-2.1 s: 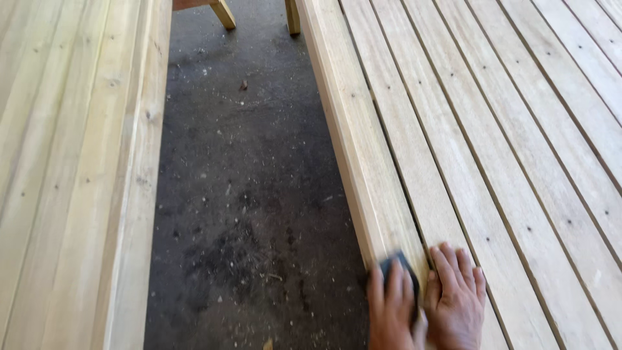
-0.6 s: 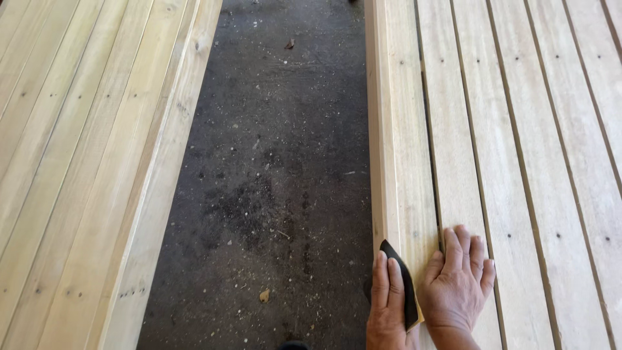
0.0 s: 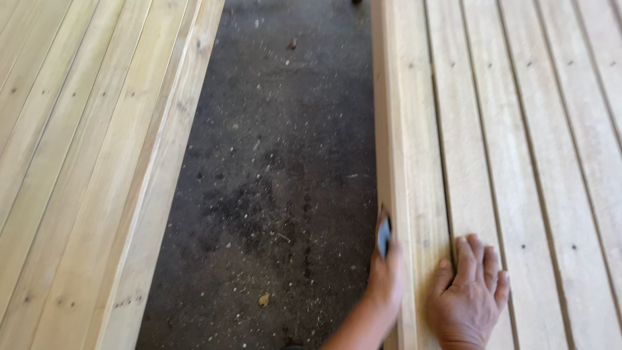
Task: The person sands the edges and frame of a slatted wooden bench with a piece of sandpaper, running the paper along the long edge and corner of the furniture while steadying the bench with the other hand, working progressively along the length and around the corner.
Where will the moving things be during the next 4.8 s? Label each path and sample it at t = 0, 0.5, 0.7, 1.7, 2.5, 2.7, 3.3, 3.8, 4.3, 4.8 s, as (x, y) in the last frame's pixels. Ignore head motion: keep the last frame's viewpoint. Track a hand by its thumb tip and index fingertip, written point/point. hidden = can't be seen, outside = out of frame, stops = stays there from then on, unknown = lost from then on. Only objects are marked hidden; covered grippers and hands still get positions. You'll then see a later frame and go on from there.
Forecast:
dark grey sandpaper sheet: (384, 236) (378, 229) (375, 219) (380, 206) (380, 255) (381, 265) (380, 250) (379, 229) (379, 229) (380, 224)
left hand: (394, 241)/(387, 222) (384, 226)/(398, 227) (379, 212)/(398, 213) (385, 207)/(403, 211) (385, 256)/(407, 262) (385, 265)/(402, 265) (383, 243)/(394, 234) (383, 237)/(398, 245) (382, 237)/(389, 245) (382, 229)/(389, 236)
right hand: (445, 261)/(463, 239) (417, 208)/(425, 190) (416, 211)/(424, 194) (414, 207)/(424, 190) (418, 215)/(424, 197) (421, 229)/(426, 209) (422, 234)/(429, 215) stops

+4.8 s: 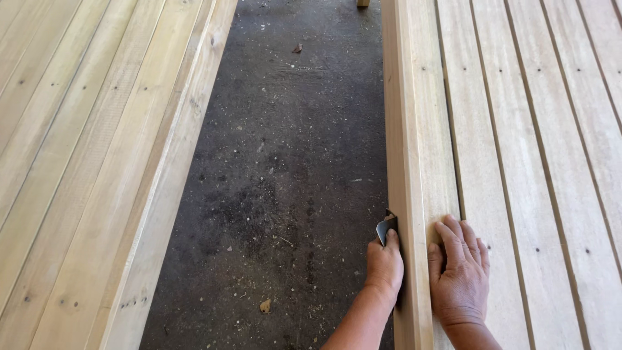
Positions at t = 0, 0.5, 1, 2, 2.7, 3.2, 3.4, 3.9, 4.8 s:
dark grey sandpaper sheet: (388, 230) (387, 238) (382, 222) (382, 166) (405, 303) (406, 302) outside outside (415, 233)
left hand: (390, 236)/(397, 244) (390, 245)/(402, 246) (388, 228)/(401, 227) (394, 171)/(400, 171) (433, 320)/(429, 283) (426, 327)/(428, 287) outside outside/(444, 344) (440, 280)/(432, 242)
right hand: (434, 242)/(440, 223) (433, 241)/(439, 222) (438, 245)/(438, 224) (437, 250)/(436, 227) (483, 312)/(472, 279) (482, 343)/(475, 309) (482, 343)/(476, 309) (476, 329)/(479, 306) (476, 337)/(483, 313)

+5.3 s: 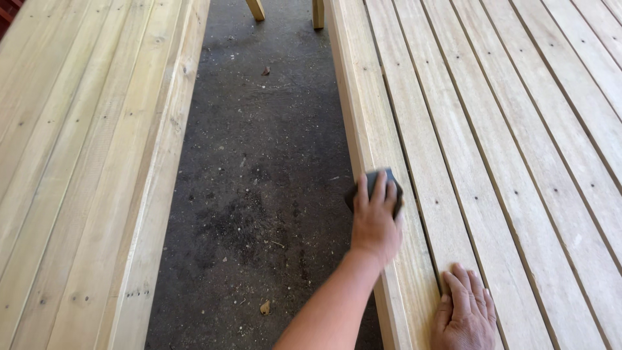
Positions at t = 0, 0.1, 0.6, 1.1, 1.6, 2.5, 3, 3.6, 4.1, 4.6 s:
dark grey sandpaper sheet: (375, 192) (375, 195) (382, 229) (391, 281) outside (399, 301) (393, 264) (374, 261) (363, 248) (356, 221)
left hand: (401, 226)/(392, 191) (405, 220)/(393, 183) (405, 251)/(395, 215) (420, 309)/(403, 270) outside (422, 330)/(409, 289) (416, 302)/(397, 260) (383, 267)/(385, 251) (369, 249)/(392, 253) (363, 223)/(387, 232)
right hand: (448, 293)/(450, 273) (448, 293)/(450, 273) (442, 292)/(446, 267) (449, 287)/(441, 265) (446, 283)/(434, 267) (452, 296)/(439, 277) (448, 271)/(436, 254) (417, 267)/(420, 247) (416, 274)/(423, 251) (414, 275)/(421, 253)

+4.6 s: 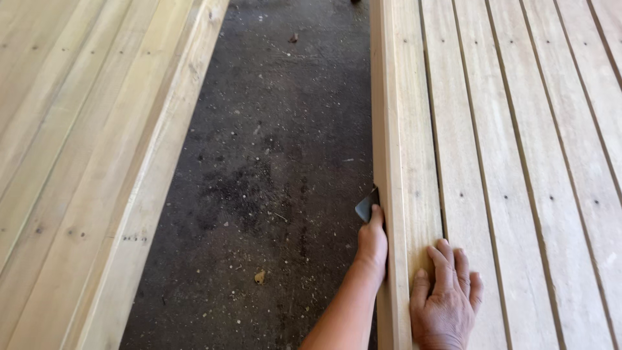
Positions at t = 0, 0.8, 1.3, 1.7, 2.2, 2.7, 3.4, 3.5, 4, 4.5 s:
dark grey sandpaper sheet: (368, 207) (384, 294) (386, 340) outside outside outside outside (372, 346) (387, 334) (398, 299)
left hand: (376, 210)/(398, 223) (389, 293)/(391, 278) (389, 335)/(405, 328) (383, 349)/(400, 345) outside outside outside outside outside/(399, 318) (431, 336)/(409, 290)
right hand: (422, 271)/(433, 250) (424, 263)/(431, 242) (429, 280)/(426, 260) (426, 316)/(424, 294) (425, 343)/(424, 320) outside/(424, 346) outside/(426, 343) outside/(427, 343) outside/(425, 341) outside/(433, 343)

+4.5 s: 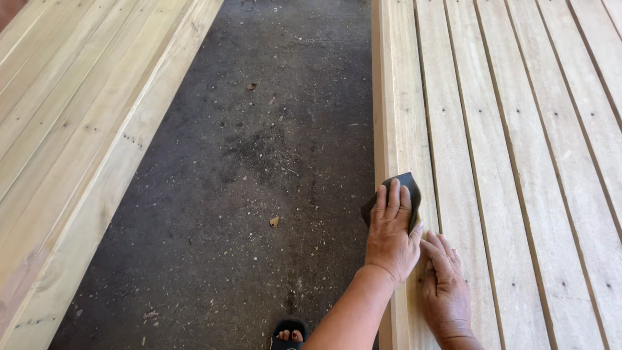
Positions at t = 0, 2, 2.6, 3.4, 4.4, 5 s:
dark grey sandpaper sheet: (394, 203) hidden outside outside outside outside
right hand: (430, 257)/(424, 240) outside outside outside outside outside

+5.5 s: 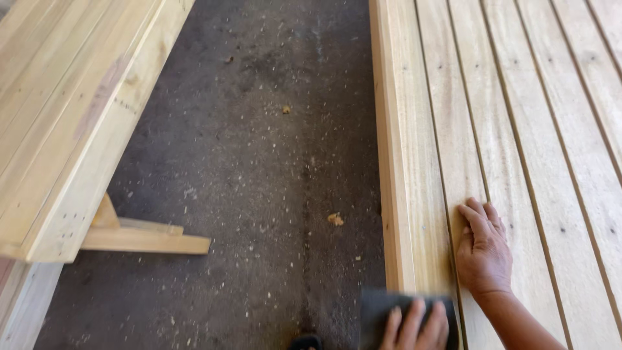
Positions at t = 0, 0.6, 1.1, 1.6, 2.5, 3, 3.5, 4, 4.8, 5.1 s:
dark grey sandpaper sheet: (408, 320) (400, 321) (400, 308) (396, 175) (392, 112) (378, 162) (375, 130) (374, 123) (376, 145) (373, 112)
left hand: (441, 320)/(442, 300) (439, 349)/(437, 311) (431, 314)/(430, 293) (423, 200)/(416, 164) (401, 112)/(393, 109) (382, 155)/(403, 165) (380, 126)/(398, 140) (379, 120)/(391, 134) (379, 138)/(390, 143) (379, 110)/(398, 124)
right hand: (469, 228)/(460, 209) (467, 254)/(457, 235) (467, 252)/(456, 235) (451, 179)/(444, 166) (420, 124)/(430, 107) stops

